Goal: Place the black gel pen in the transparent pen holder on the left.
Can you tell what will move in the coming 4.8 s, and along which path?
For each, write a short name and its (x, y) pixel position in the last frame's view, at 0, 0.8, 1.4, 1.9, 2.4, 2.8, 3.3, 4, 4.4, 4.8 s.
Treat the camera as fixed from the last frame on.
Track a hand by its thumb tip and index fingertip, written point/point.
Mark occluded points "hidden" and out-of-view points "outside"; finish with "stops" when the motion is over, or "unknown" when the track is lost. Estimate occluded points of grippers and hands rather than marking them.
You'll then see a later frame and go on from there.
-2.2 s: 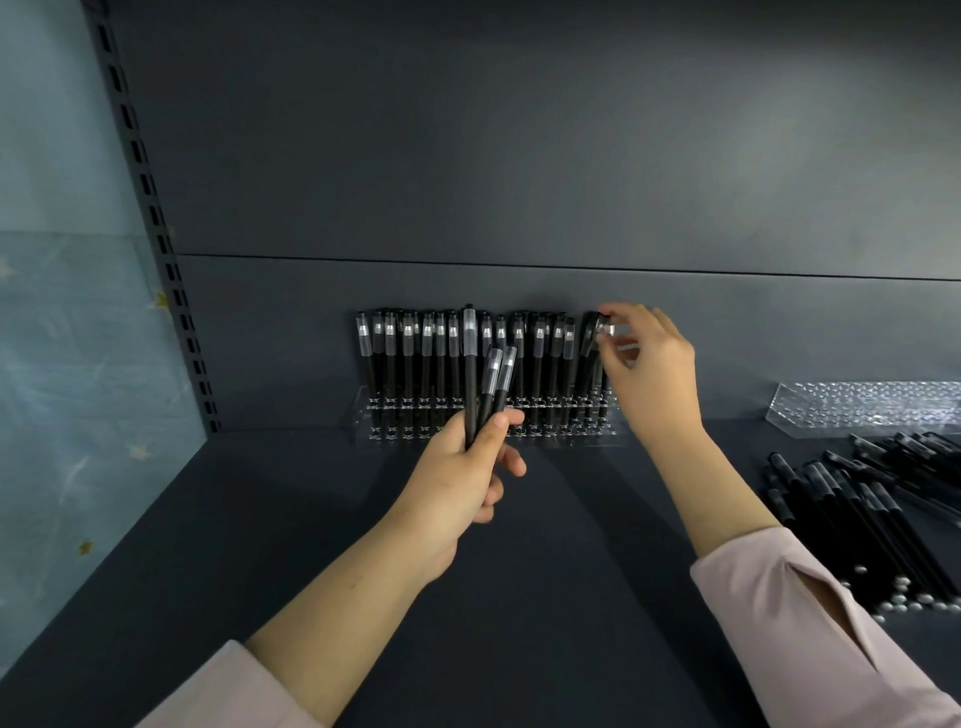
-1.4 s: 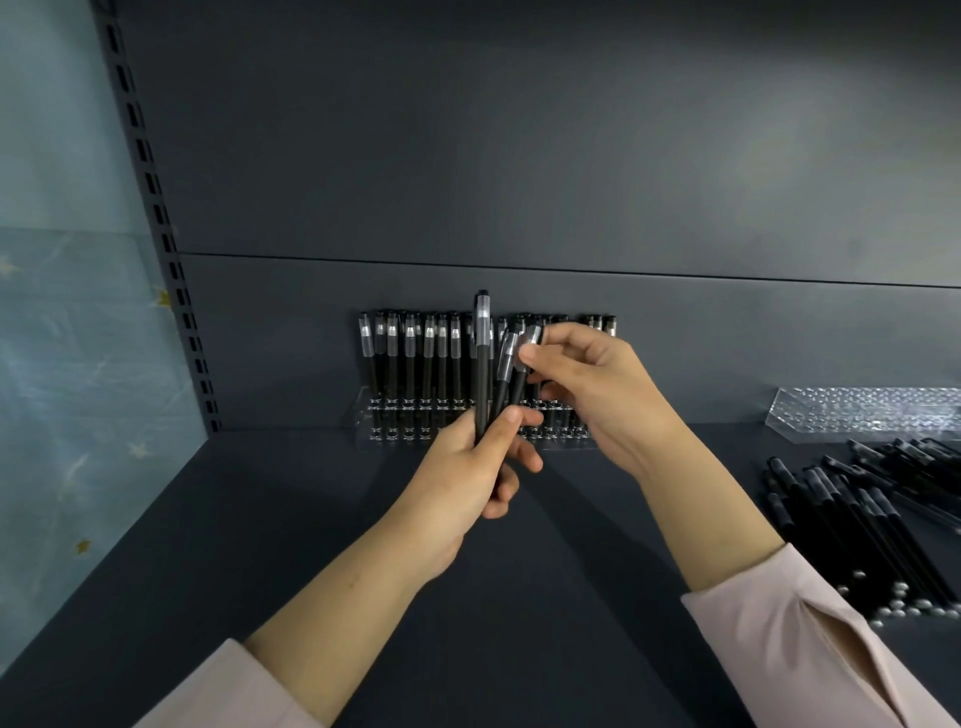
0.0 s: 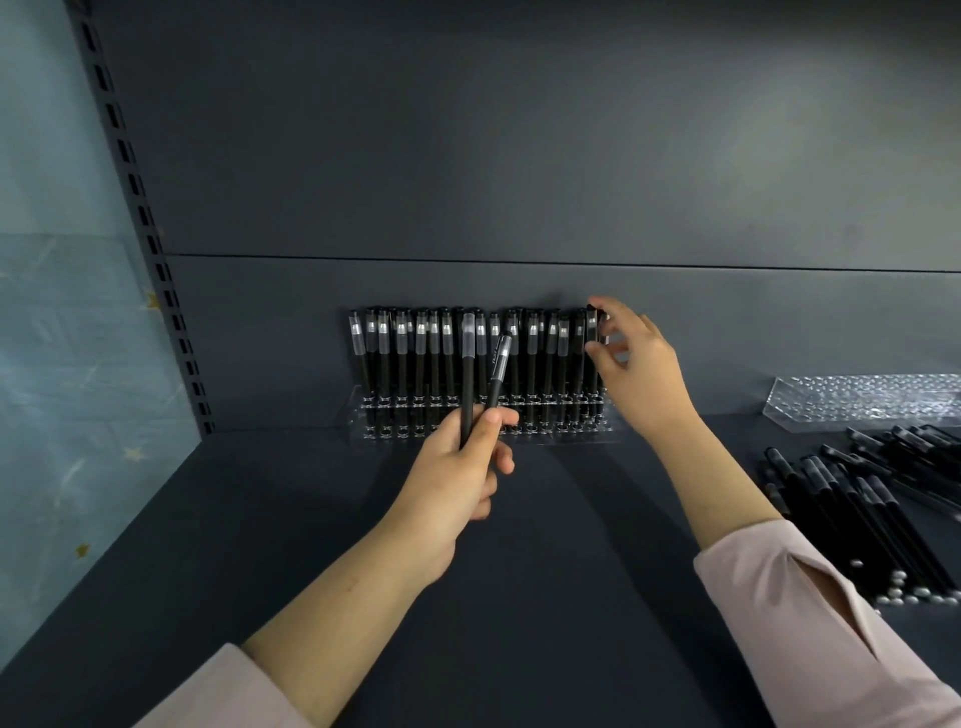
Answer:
black gel pen: (495, 384) (494, 380) (531, 377) (654, 333) (613, 366) (606, 360) (606, 360) (606, 360) (606, 360) hidden
black gel pen: (467, 380) (466, 376) (483, 377) (464, 368) (493, 361) (490, 374) (435, 330) (365, 371) (376, 371) hidden
left hand: (492, 407)/(516, 413) (490, 406)/(515, 413) (506, 408)/(529, 430) (466, 389)/(486, 407) (473, 392)/(506, 393) (466, 398)/(500, 400) (363, 419)/(351, 397) (361, 420)/(358, 408) (355, 418)/(351, 402) (572, 392)/(557, 372)
right hand: (592, 341)/(588, 299) (606, 337)/(611, 292) (556, 333)/(558, 314) (690, 301)/(696, 281) (622, 334)/(620, 302) (519, 325)/(506, 315) (458, 275)/(469, 267) (361, 328)/(357, 301) (392, 343)/(386, 290) (669, 387)/(658, 347)

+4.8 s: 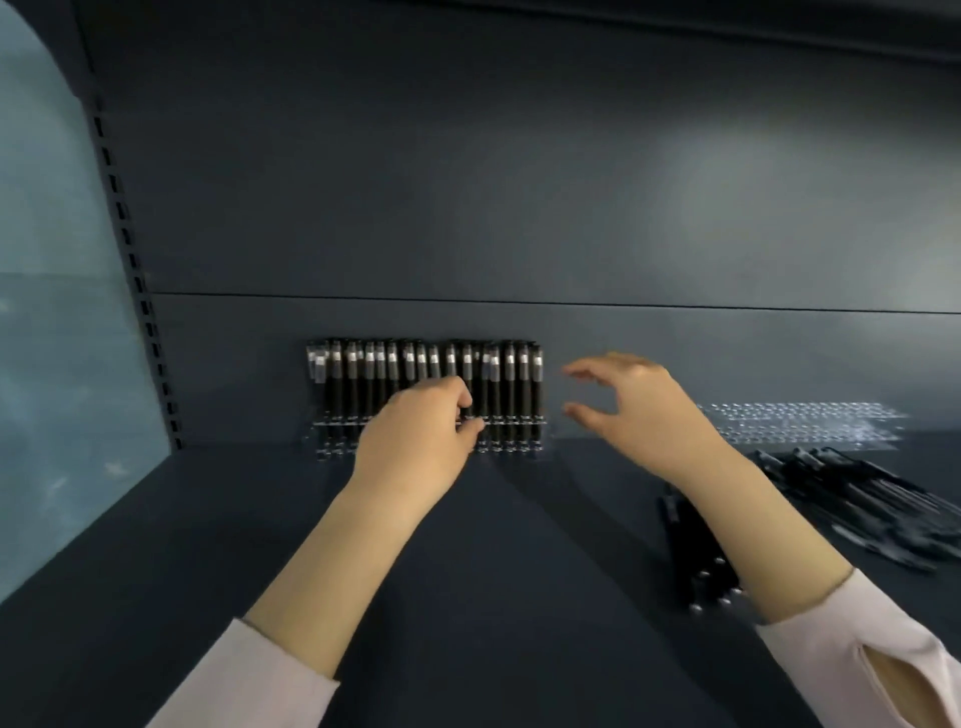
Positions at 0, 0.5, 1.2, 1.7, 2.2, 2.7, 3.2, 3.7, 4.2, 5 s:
bunch of black gel pens: hidden (698, 516) (695, 515) (685, 497) (618, 471) (357, 449) (281, 439) (258, 432) (262, 431) (262, 415)
black gel pen: hidden hidden hidden hidden hidden hidden (316, 410) (369, 357) (327, 369) (327, 391)
left hand: (478, 409)/(470, 393) (745, 517)/(663, 510) (721, 519)/(675, 516) (704, 503)/(688, 525) (658, 459)/(665, 482) (397, 443)/(408, 470) (317, 424)/(334, 447) (285, 412)/(306, 432) (282, 414)/(305, 426) (281, 399)/(296, 405)
right hand: (564, 406)/(559, 373) (764, 520)/(740, 494) (759, 498)/(734, 486) (761, 498)/(740, 489) (670, 416)/(653, 406) (413, 411)/(418, 404) (336, 387)/(342, 380) (406, 308)/(407, 300) (342, 325)/(343, 317) (337, 378)/(334, 332)

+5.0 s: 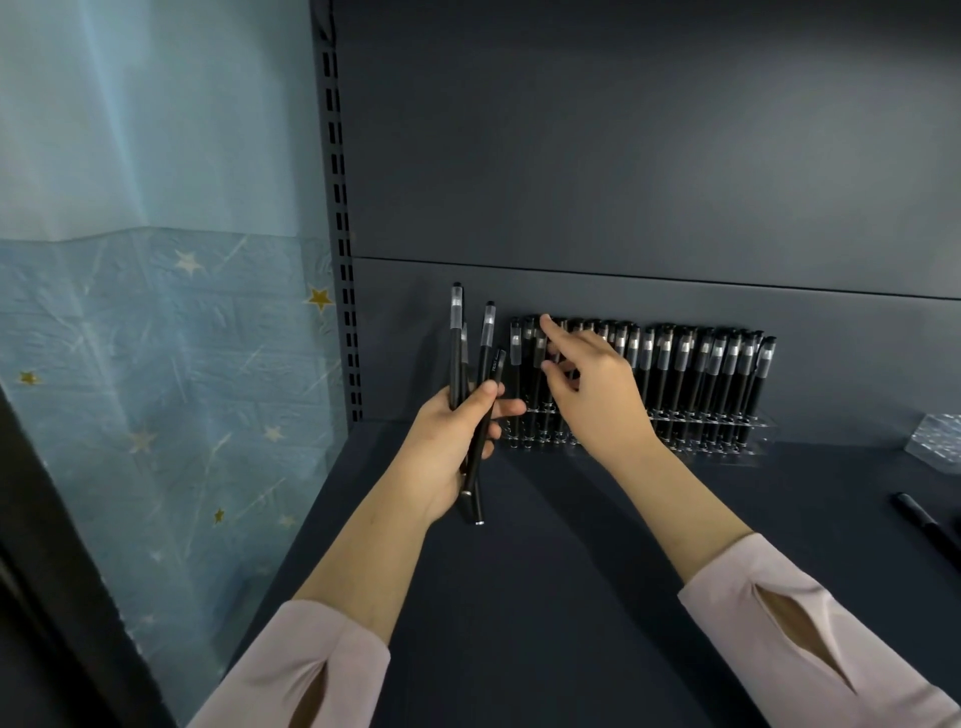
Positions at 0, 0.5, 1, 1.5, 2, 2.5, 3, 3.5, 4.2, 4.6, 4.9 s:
bunch of black gel pens: (470, 398) (499, 390) (464, 385) (469, 387) (477, 389) (495, 395) (486, 403) (481, 407) (490, 404) (495, 407) (505, 397)
black gel pen: hidden (519, 418) (623, 359) (590, 373) (556, 380) hidden hidden hidden hidden hidden hidden
black gel pen: (485, 357) (532, 350) (486, 358) (492, 354) (503, 356) (548, 367) (632, 345) (615, 357) (588, 370) (576, 382) (576, 382)
black gel pen: hidden hidden hidden hidden hidden hidden hidden hidden (494, 438) (497, 439) (514, 427)
left hand: (493, 381)/(502, 388) (530, 380)/(542, 394) (488, 373)/(507, 381) (492, 371)/(509, 393) (501, 381)/(515, 382) (529, 389)/(531, 396) (508, 389)/(525, 396) (498, 389)/(509, 403) (507, 378)/(525, 385) (507, 394)/(529, 394) (534, 391)/(537, 394)
right hand: (549, 362)/(547, 310) (547, 357)/(554, 339) (656, 313)/(679, 308) (596, 329)/(607, 327) (570, 350)/(567, 302) (572, 331)/(583, 307) (656, 316)/(687, 288) (632, 342)/(647, 296) (605, 340)/(591, 288) (591, 359)/(581, 296) (577, 347)/(572, 301)

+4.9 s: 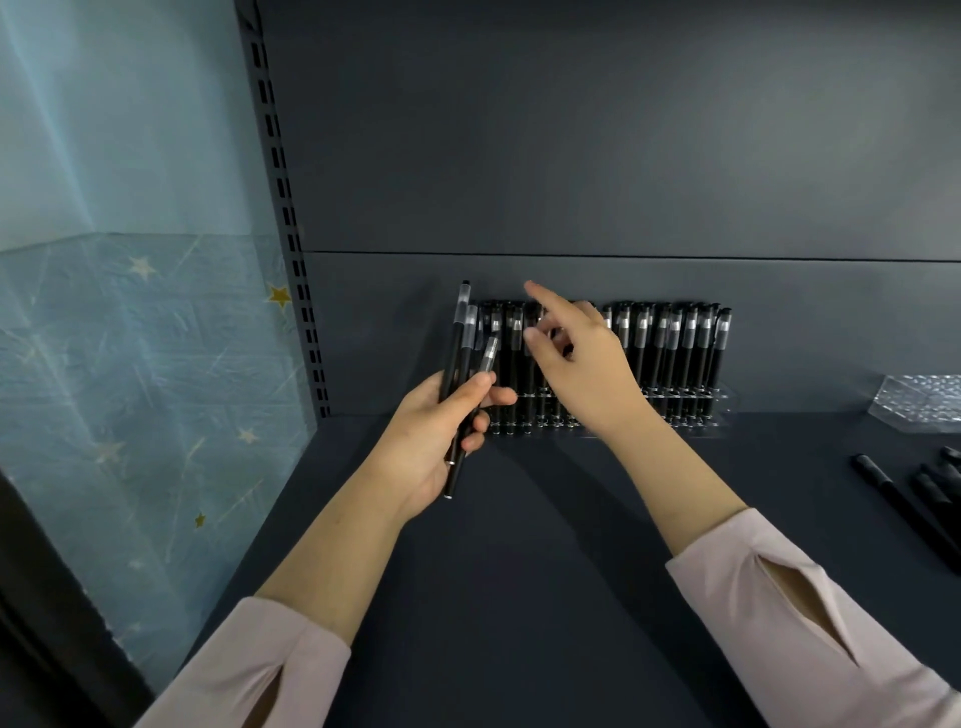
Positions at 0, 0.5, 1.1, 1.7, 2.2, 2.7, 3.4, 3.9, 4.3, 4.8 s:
bunch of black gel pens: (461, 383) (461, 365) (482, 373) (471, 367) (513, 362) hidden hidden hidden hidden hidden
black gel pen: (471, 413) (527, 359) (583, 338) (543, 362) hidden hidden hidden hidden hidden hidden
black gel pen: hidden hidden hidden hidden (524, 357) (579, 350) (618, 336) (573, 358) hidden hidden
black gel pen: hidden hidden hidden hidden hidden (550, 344) (500, 357) (498, 343) (543, 336) (632, 328)
left hand: (489, 375)/(495, 379) (471, 376)/(490, 386) (486, 389)/(502, 416) (472, 378)/(491, 400) (515, 389)/(533, 412) (555, 374)/(577, 389) (503, 372)/(528, 389) (482, 370)/(498, 382) (522, 367)/(539, 380) (539, 420)/(539, 382)
right hand: (531, 329)/(524, 283) (574, 309)/(574, 303) (609, 297)/(613, 280) (548, 329)/(543, 295) (534, 330)/(535, 318) (606, 322)/(611, 300) (627, 308)/(643, 281) (580, 330)/(578, 291) (575, 321)/(571, 297) (650, 305)/(674, 262)

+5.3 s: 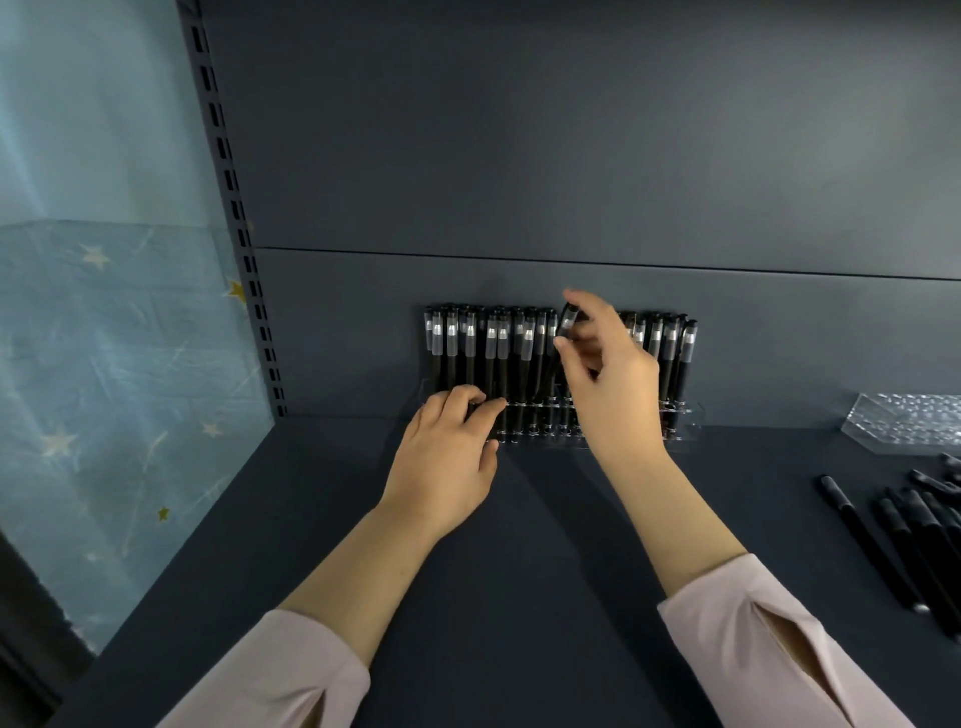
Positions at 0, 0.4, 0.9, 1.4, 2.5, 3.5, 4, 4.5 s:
black gel pen: (553, 360) (534, 370) hidden hidden hidden hidden hidden hidden
bunch of black gel pens: hidden hidden hidden (960, 571) (910, 534) (831, 506) (490, 412) (477, 387)
black gel pen: hidden hidden hidden hidden hidden (851, 490) (669, 380) (593, 344)
left hand: (492, 433)/(499, 387) (495, 431)/(499, 386) (516, 384)/(515, 349) (878, 498)/(820, 471) (914, 548)/(817, 505) (860, 511)/(830, 513) (512, 404)/(521, 410) (500, 382)/(511, 388)
right hand: (562, 339)/(566, 293) (531, 373)/(543, 300) (615, 388)/(621, 348) (943, 508)/(920, 463) outside/(954, 501) (900, 453)/(878, 443) (725, 346)/(760, 318) (610, 314)/(622, 281)

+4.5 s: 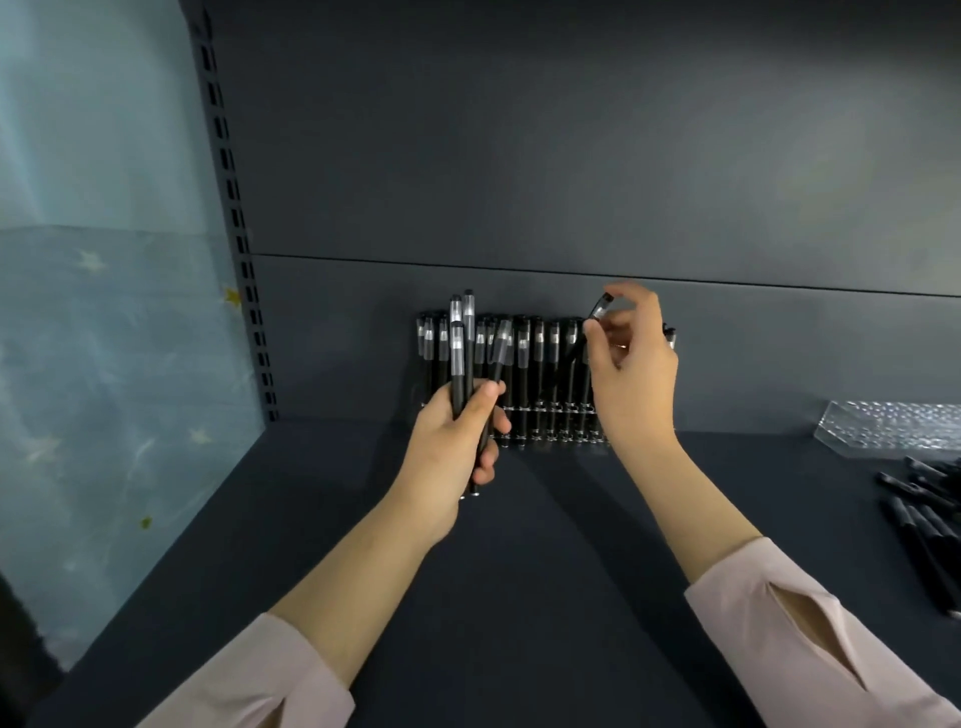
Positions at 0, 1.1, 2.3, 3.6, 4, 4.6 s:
bunch of black gel pens: (468, 387) (491, 390) (479, 392) (486, 398) stops
black gel pen: hidden (527, 406) (580, 376) hidden hidden hidden
black gel pen: hidden hidden hidden (637, 358) (614, 365) (573, 381)
left hand: (490, 384)/(500, 390) (519, 406)/(530, 400) (490, 401)/(509, 409) (501, 408)/(508, 418) (502, 401)/(516, 408) (497, 399)/(514, 407)
right hand: (594, 320)/(605, 288) (557, 345)/(547, 328) (601, 338)/(597, 317) (676, 318)/(699, 306) (628, 333)/(644, 318) (577, 370)/(583, 315)

